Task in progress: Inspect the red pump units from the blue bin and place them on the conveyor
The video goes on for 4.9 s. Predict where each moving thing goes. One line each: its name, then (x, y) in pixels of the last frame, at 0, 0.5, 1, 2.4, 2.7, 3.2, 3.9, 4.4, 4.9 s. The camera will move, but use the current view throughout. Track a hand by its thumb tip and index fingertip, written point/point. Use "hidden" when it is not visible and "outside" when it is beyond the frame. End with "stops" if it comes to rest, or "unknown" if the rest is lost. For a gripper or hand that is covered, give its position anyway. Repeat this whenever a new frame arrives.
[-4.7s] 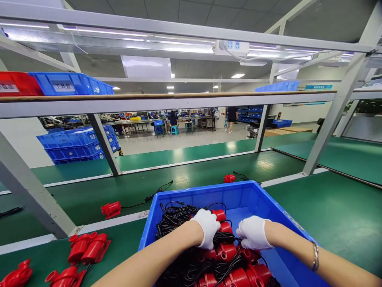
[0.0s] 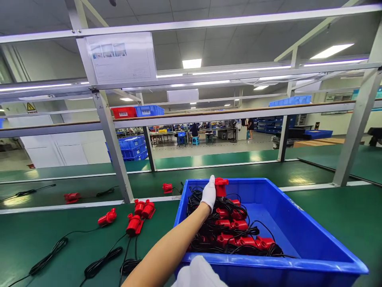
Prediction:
red pump with black cord: (221, 187) (218, 186) (207, 179) (227, 137) (216, 174) (164, 178) stops
red pump with black cord: (235, 205) (235, 205) (235, 205) (235, 205) (235, 205) (235, 205) (241, 189) (212, 180) (213, 184)
left hand: (212, 173)/(220, 186) (209, 174)/(220, 185) (203, 170)/(219, 179) (215, 222)/(210, 216) (212, 222)/(209, 218) (210, 216)/(208, 215) (213, 199)/(212, 198) (204, 169)/(222, 178) (206, 170)/(222, 183)

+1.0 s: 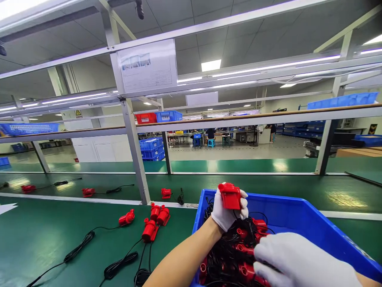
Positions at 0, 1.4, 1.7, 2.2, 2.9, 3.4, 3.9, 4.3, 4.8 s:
red pump with black cord: (230, 197) (255, 146) (237, 186) (181, 185) stops
red pump with black cord: (259, 226) (259, 226) (259, 226) (259, 226) (270, 208) (236, 198) (239, 205) (240, 210) (268, 157)
left hand: (225, 183)/(244, 196) (236, 245)/(229, 235) (232, 242)/(227, 236) (230, 237)/(228, 234) (235, 217)/(234, 215) (225, 182)/(248, 195) (229, 185)/(249, 203) (242, 216)/(230, 193) (238, 232)/(228, 206)
right hand: (255, 263)/(267, 270) (255, 153)/(263, 155) (236, 187)/(242, 187) (247, 208)/(254, 213) (271, 197)/(279, 210) (253, 187)/(253, 207) (257, 198)/(260, 219) (252, 227)/(242, 221) (283, 159)/(280, 165)

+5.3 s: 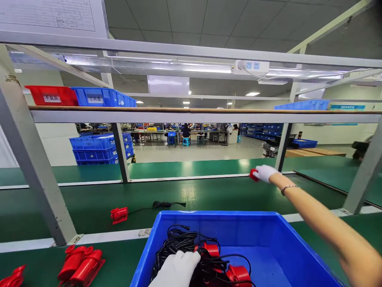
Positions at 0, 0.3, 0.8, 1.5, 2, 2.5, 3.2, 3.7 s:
red pump with black cord: (254, 174) (244, 206) stops
red pump with black cord: (239, 276) (239, 276) (239, 278) (245, 236) (213, 235) (206, 286) outside outside
left hand: (195, 285)/(199, 260) outside/(198, 266) outside/(201, 273) (207, 268)/(203, 246) (191, 215)/(231, 236) (184, 236)/outside outside/(191, 267) (216, 278)/(217, 279)
right hand: (253, 174)/(260, 176) (246, 195)/(254, 198) (229, 259)/(235, 264) (243, 227)/(254, 241) (248, 251)/(247, 269) outside outside outside

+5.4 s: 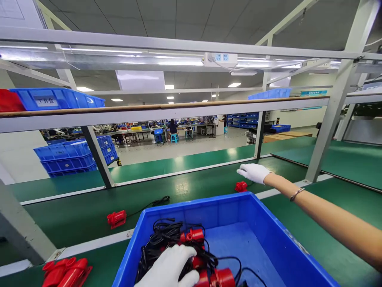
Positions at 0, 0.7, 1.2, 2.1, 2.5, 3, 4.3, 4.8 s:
red pump with black cord: (223, 279) outside (205, 245) (175, 285) outside outside (255, 155) (252, 188)
left hand: (191, 275)/(195, 258) outside/(200, 281) (201, 252)/(197, 217) (159, 235)/(192, 246) outside/(167, 273) (194, 246)/(193, 242) unknown
right hand: (237, 171)/(242, 174) outside (204, 221)/(222, 242) (202, 268)/outside (198, 286)/(208, 286) outside/(191, 273) (255, 156)/(259, 157) (249, 184)/(253, 186)

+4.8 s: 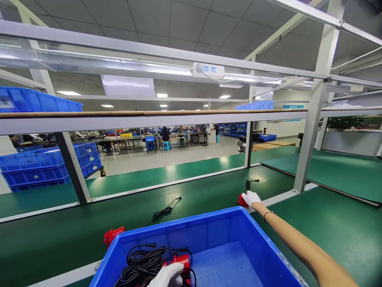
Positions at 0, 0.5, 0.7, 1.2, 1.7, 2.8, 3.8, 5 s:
red pump with black cord: (244, 200) (223, 208) stops
right hand: (240, 195)/(245, 197) (239, 190)/(244, 193) (255, 253)/(263, 256) outside outside outside outside (234, 224)/(247, 262)

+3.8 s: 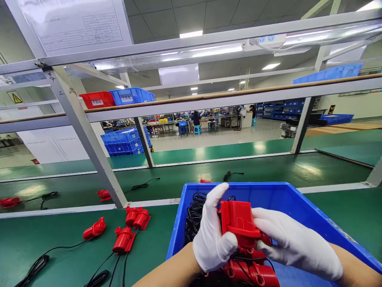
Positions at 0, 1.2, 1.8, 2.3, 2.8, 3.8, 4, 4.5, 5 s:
red pump with black cord: (241, 224) (272, 183) (298, 152) (292, 132) (244, 180) stops
red pump with black cord: (255, 249) (255, 249) (255, 249) (255, 249) (255, 249) (250, 208) (238, 214) (232, 221) (239, 216)
left hand: (236, 239)/(223, 190) (251, 225)/(259, 246) (253, 234)/(259, 231) unknown
right hand: (254, 246)/(243, 239) (289, 177)/(296, 202) (320, 151)/(314, 165) (290, 138)/(299, 143) (264, 160)/(270, 163) (246, 192)/(263, 211) (239, 193)/(253, 218) (251, 201)/(257, 225) (253, 219)/(257, 236)

